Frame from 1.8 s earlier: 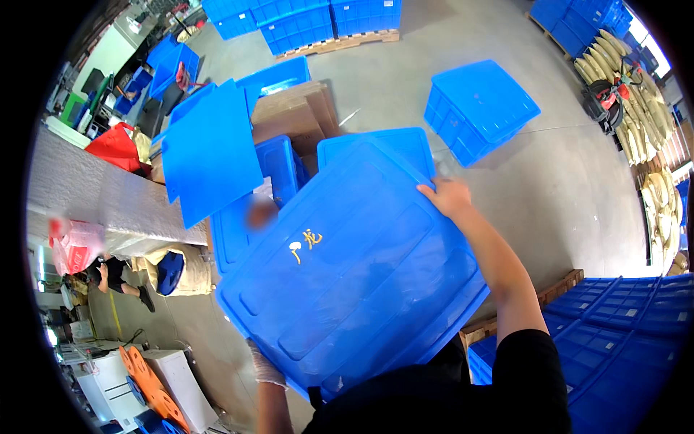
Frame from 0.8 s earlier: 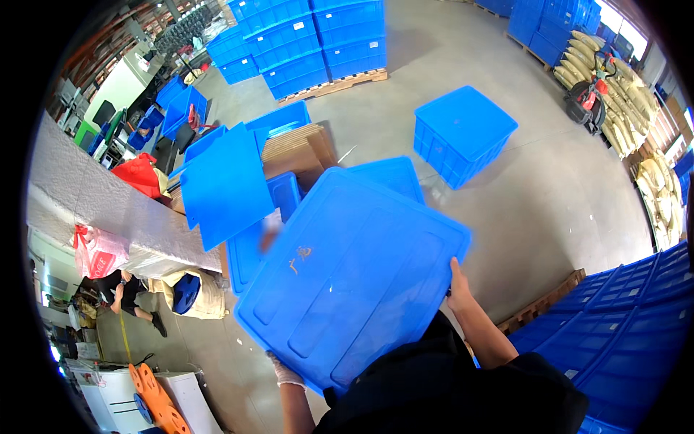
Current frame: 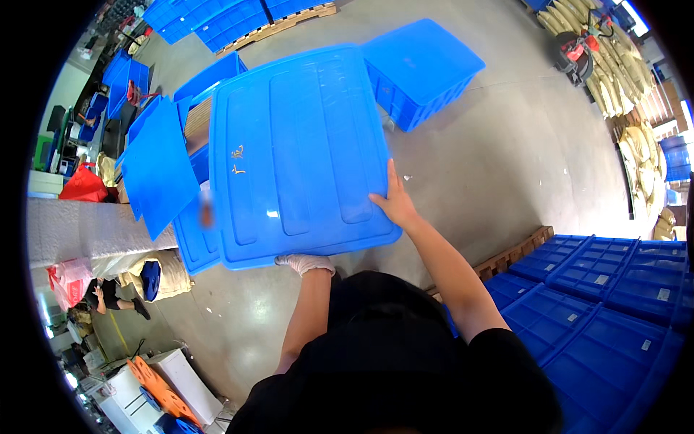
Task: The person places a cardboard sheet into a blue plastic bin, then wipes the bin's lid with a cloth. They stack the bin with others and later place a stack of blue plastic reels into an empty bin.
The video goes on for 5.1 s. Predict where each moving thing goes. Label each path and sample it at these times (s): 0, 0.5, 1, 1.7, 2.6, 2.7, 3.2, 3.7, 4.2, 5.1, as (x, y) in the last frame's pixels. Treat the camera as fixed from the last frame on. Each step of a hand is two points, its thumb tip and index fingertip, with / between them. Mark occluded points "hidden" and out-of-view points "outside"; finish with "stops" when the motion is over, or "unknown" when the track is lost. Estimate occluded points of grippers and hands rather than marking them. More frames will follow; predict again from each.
blue plastic bin with lid: (298, 163) (301, 157) (301, 157) (309, 139) stops
blue plastic bin: (418, 92) (418, 92) (418, 92) (416, 86) (439, 81) (439, 82) (462, 100) (491, 65) (497, 2) (402, 262)
blue ribbed bin lid: (423, 60) (423, 60) (423, 60) (420, 64) (418, 47) (418, 48) (447, 55) (491, 17) outside (293, 228)
left hand: (319, 236)/(298, 230) (271, 259)/(284, 238) (283, 200)/(261, 217) (341, 79)/(330, 56) (353, 65)/(339, 49) (353, 65)/(339, 48) (400, 92)/(389, 114) (424, 32)/(416, 34) unknown
right hand: (370, 199)/(395, 162) (373, 208)/(382, 171) (453, 164)/(455, 166) (436, 108)/(439, 113) (448, 48)/(449, 58) (449, 45)/(448, 54) (494, 42)/(491, 50) (561, 24)/(551, 27) outside (432, 15)/(372, 64)

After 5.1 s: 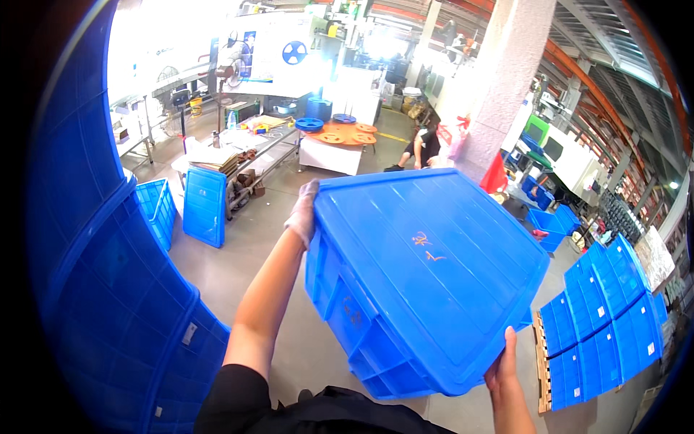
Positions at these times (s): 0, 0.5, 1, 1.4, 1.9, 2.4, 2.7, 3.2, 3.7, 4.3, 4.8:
blue plastic bin: (380, 315) (382, 272) (339, 205) (306, 163) (295, 154) (286, 166) (280, 177) stops
blue ribbed bin lid: (439, 266) (384, 215) (338, 176) (301, 146) (293, 140) (285, 154) (281, 165) (278, 145) (220, 154) (210, 163) (210, 163)
brown cardboard sheet: hidden hidden hidden hidden hidden hidden hidden hidden (283, 183) (283, 183) (290, 201)
left hand: (314, 180)/(321, 183) (312, 176)/(319, 178) (287, 166)/(295, 166) (265, 145)/(268, 144) (272, 120)/(272, 121) (265, 138)/(263, 138) (263, 147)/(261, 148) (261, 128)/(258, 128) (210, 145)/(206, 140) (228, 166)/(224, 160) (252, 187)/(250, 186)
right hand: (512, 327)/(490, 320) (543, 252)/(535, 243) (438, 169)/(433, 174) (373, 130)/(373, 135) (351, 150)/(354, 156) (326, 170)/(325, 179) (318, 180)/(318, 191) (324, 166)/(324, 173) (239, 157)/(237, 163) (281, 189)/(284, 192) (275, 213)/(273, 214)

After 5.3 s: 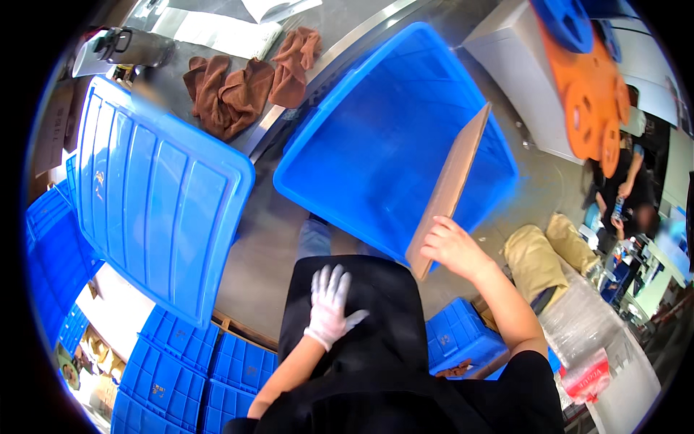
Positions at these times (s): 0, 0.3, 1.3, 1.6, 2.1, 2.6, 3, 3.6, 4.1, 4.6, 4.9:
blue plastic bin: (393, 146) (393, 146) (393, 146) (393, 146) (406, 143) (401, 127) (406, 135) stops
brown cardboard sheet: (450, 190) (414, 182) (138, 210) stops
blue plastic reel: (564, 22) (564, 22) (564, 22) (564, 22) (564, 22) (564, 22) (564, 22) (564, 22) (564, 22) (573, 9) (567, 18)
left hand: (365, 310)/(347, 272) (311, 328)/(289, 300) (289, 235)/(279, 228) (310, 230)/(303, 227) (302, 180)/(287, 174) (309, 201)/(279, 198) (357, 282)/(333, 271) (455, 237)/(441, 224) (509, 182)/(493, 169) (506, 269)/(494, 266) (553, 213)/(537, 206)
right hand: (433, 253)/(431, 253) (305, 398)/(294, 405) (454, 323)/(456, 314) (448, 291)/(450, 282) (432, 239)/(443, 237) (428, 236)/(444, 228) (447, 269)/(447, 254) (513, 266)/(509, 260) (578, 161)/(576, 155) (549, 52)/(546, 31) (550, 69)/(541, 50)

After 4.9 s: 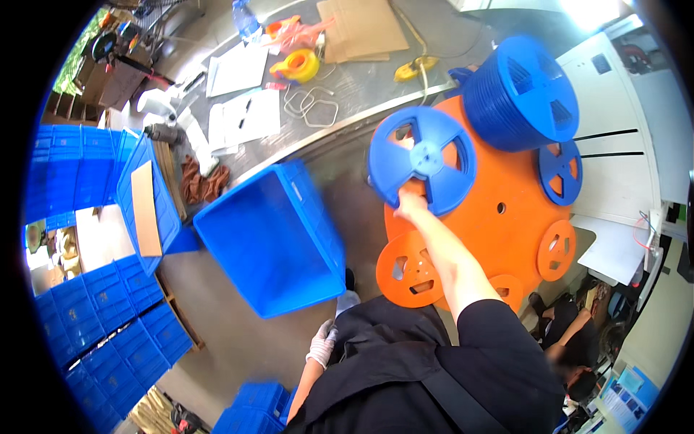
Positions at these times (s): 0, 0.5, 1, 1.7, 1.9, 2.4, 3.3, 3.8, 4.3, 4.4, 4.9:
blue plastic reel: (423, 159) (500, 218) (560, 70) (545, 84) (547, 94) (554, 140) (292, 357) (312, 383) (284, 355) (264, 347) (217, 317)
stack of blue plastic reels: (520, 93) (520, 93) (520, 93) (520, 93) (527, 105) (534, 127) (349, 327) (349, 364) (326, 351) (307, 352) (257, 333)
left hand: (334, 331)/(330, 321) (318, 306)/(316, 299) (342, 297)/(336, 289) (340, 315)/(335, 306) (339, 318)/(332, 309) (326, 318)/(322, 310) (261, 339)/(264, 344) (251, 349)/(249, 343) (219, 251)/(218, 240) (217, 224)/(215, 213) (217, 186)/(221, 185)
right hand: (394, 215)/(397, 194) (457, 293)/(464, 273) (501, 90)/(515, 83) (477, 80)/(479, 83) (474, 86)/(476, 88) (486, 148)/(497, 146) (366, 351)/(357, 331) (368, 370)/(359, 365) (332, 379)/(333, 360) (308, 379)/(311, 362) (249, 368)/(250, 358)

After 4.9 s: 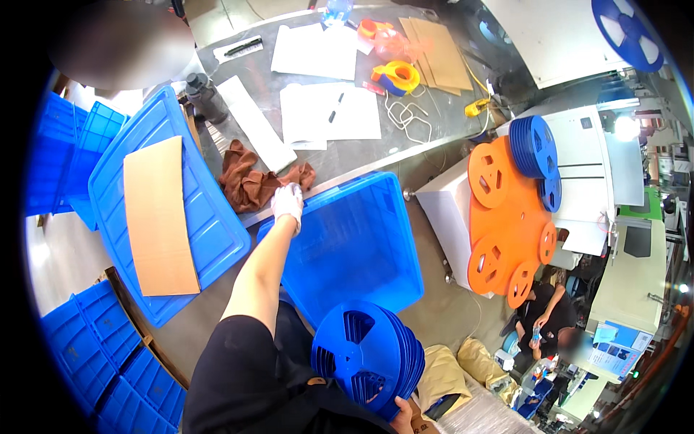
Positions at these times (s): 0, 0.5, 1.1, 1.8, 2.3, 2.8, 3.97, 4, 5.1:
blue plastic reel: (356, 356) (400, 361) outside outside (475, 418) (459, 347) (390, 262) (389, 260) (406, 262)
stack of blue plastic reels: (370, 360) (410, 369) outside (471, 433) (476, 423) (481, 383) (473, 358) (472, 357) (477, 354)
blue plastic reel: hidden hidden hidden hidden hidden (479, 380) (474, 356) (473, 356) (480, 354)
small brown cloth: (297, 179) (367, 346) (436, 432) (417, 422) (414, 419) (410, 416) (409, 292) (408, 291) (480, 331)
left hand: (299, 187)/(295, 186) (366, 340)/(356, 314) (439, 430)/(452, 427) (409, 415)/(424, 410) (419, 424)/(437, 417) (406, 398)/(409, 380) (401, 277)/(398, 279) (401, 275)/(397, 277) (475, 350)/(483, 340)
right hand: (396, 398)/(380, 389) (441, 389)/(426, 377) outside outside outside/(487, 431) (510, 400)/(504, 387) (509, 369)/(498, 362) (508, 369)/(497, 362) (518, 371)/(504, 366)

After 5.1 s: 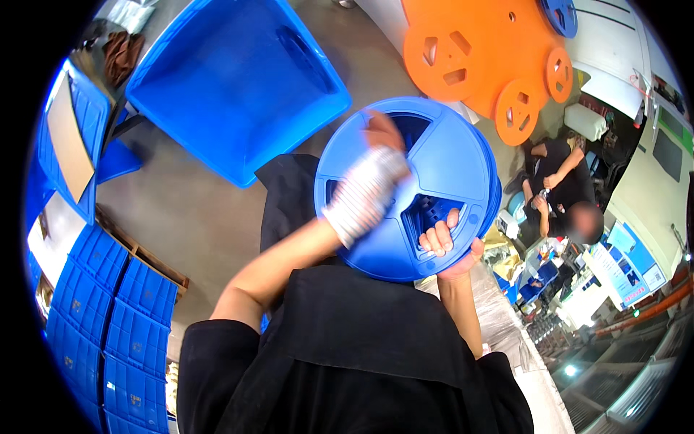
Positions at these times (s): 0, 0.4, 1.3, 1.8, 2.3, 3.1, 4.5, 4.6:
stack of blue plastic reels: (408, 190) (392, 201) (379, 207) (383, 210) (381, 203) (370, 197) (392, 183) (388, 187)
blue plastic reel: (401, 188) (385, 199) (369, 201) (373, 203) (373, 197) (360, 192) (284, 121) (252, 122)
small brown cloth: (382, 135) (356, 160) (317, 143) (321, 144) (284, 146) (308, 158) (244, 240) (230, 238)
left hand: (387, 177)/(400, 159) (366, 199)/(383, 184) (367, 174)/(366, 158) (370, 177)/(370, 160) (298, 155)/(301, 134) (313, 188)/(312, 172) (243, 223)/(249, 207) (217, 210)/(228, 196)
right hand: (481, 242)/(453, 224) (464, 251)/(437, 233) (441, 256)/(414, 235) (442, 257)/(416, 236) (462, 251)/(434, 233) (461, 249)/(430, 230) (455, 198)/(430, 184) (441, 201)/(419, 189)

